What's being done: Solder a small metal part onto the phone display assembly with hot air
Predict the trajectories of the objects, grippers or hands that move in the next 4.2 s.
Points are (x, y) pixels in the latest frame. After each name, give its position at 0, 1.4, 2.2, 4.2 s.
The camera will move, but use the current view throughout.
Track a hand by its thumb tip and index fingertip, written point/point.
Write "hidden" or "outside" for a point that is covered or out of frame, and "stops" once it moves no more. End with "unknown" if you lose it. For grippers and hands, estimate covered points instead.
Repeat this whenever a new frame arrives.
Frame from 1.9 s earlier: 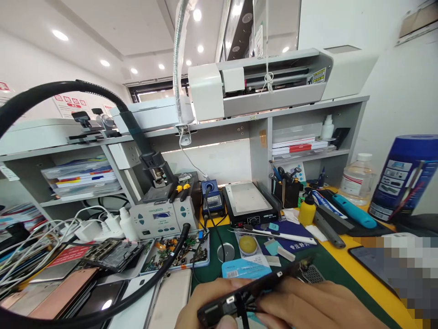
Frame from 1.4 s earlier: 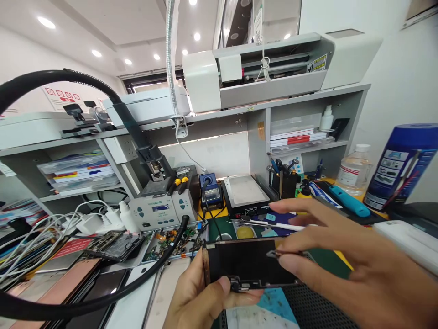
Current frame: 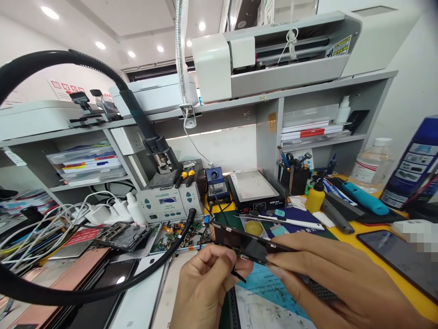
right hand: (284, 265)/(270, 264) (257, 259)/(249, 267) (259, 262)/(253, 271) (261, 259)/(258, 277)

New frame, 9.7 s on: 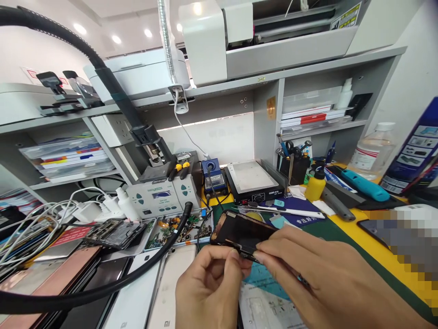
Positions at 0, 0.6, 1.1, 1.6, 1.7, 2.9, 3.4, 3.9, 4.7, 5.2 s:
phone display assembly: (250, 238) (247, 234) (244, 235) (244, 232) (246, 231) (253, 232) (258, 232) (253, 230) (248, 243) (246, 240)
small thin metal piece: (248, 252) (239, 248) (240, 247) (238, 243) (240, 244) (250, 240) (254, 245) (250, 243) (246, 238) (245, 238)
left hand: (242, 246)/(239, 259) (238, 245)/(237, 258) (237, 247)/(237, 260) (238, 244)/(237, 255) (236, 240)/(239, 252) (246, 243)/(239, 238) unknown
right hand: (270, 256)/(265, 274) (262, 254)/(246, 254) (258, 253)/(246, 256) (255, 246)/(246, 253) (254, 244)/(246, 252) (274, 236)/(262, 245) (277, 245)/(269, 249) (275, 245)/(265, 257) (253, 244)/(257, 265) (255, 244)/(254, 263)

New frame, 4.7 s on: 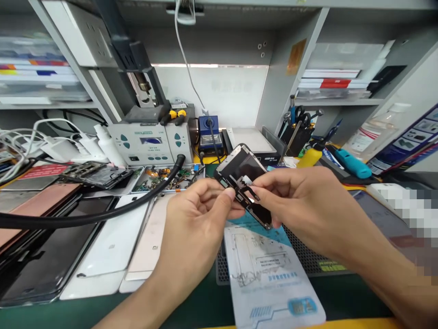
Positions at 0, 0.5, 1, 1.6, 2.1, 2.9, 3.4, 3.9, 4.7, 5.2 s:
phone display assembly: (249, 186) (246, 185) (247, 185) (247, 187) (248, 185) (250, 185) (253, 184) (253, 184) (252, 178) (254, 178)
left hand: (243, 189)/(237, 200) (240, 190)/(235, 200) (239, 190)/(235, 199) (240, 191)/(237, 201) (242, 191)/(237, 202) (241, 192)/(237, 202) (244, 191)/(241, 201) (248, 191)/(244, 203) (241, 187)/(245, 201) (242, 185)/(251, 199)
right hand: (254, 188)/(254, 206) (253, 190)/(250, 205) (249, 191)/(246, 204) (251, 192)/(251, 206) (251, 192)/(252, 207) (255, 194)/(263, 213) (257, 192)/(259, 211) (260, 193)/(255, 212) (262, 194)/(261, 204) (263, 199)/(263, 211)

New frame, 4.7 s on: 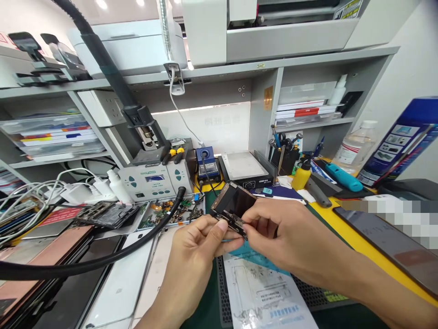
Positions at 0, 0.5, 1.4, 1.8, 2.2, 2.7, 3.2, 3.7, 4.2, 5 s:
phone display assembly: (240, 210) (241, 211) (245, 213) (246, 212) (245, 213) (243, 211) (244, 212) (244, 211) (244, 223) (244, 223)
small thin metal piece: (237, 220) (238, 222) (243, 220) (242, 216) (240, 217) (239, 218) (239, 217) (237, 217) (233, 231) (239, 232)
left hand: (230, 220)/(235, 233) (231, 219)/(240, 231) (231, 217)/(239, 229) (232, 218)/(237, 228) (230, 219)/(238, 226) (232, 220)/(240, 225) (232, 219)/(241, 226) (232, 220)/(240, 228) (222, 211)/(231, 222) (230, 215)/(241, 217)
right hand: (250, 225)/(250, 235) (251, 229)/(252, 242) (251, 224)/(250, 239) (250, 219)/(244, 226) (249, 221)/(237, 222) (248, 225)/(237, 226) (247, 221)/(237, 227) (245, 222)/(237, 229) (251, 234)/(239, 242) (251, 234)/(245, 244)

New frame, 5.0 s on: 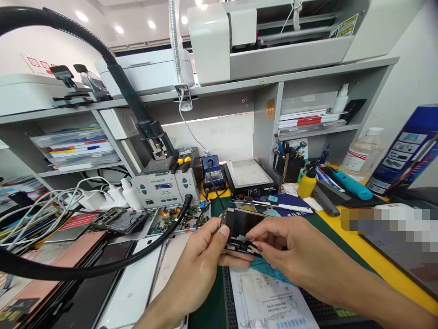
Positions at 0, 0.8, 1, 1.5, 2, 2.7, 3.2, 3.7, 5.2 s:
right hand: (256, 242)/(250, 252) (257, 241)/(249, 248) (258, 238)/(250, 246) (258, 232)/(251, 240) (256, 230)/(252, 240) (256, 234)/(255, 242) (256, 236)/(253, 246) (254, 236)/(247, 234) (257, 239)/(255, 243)

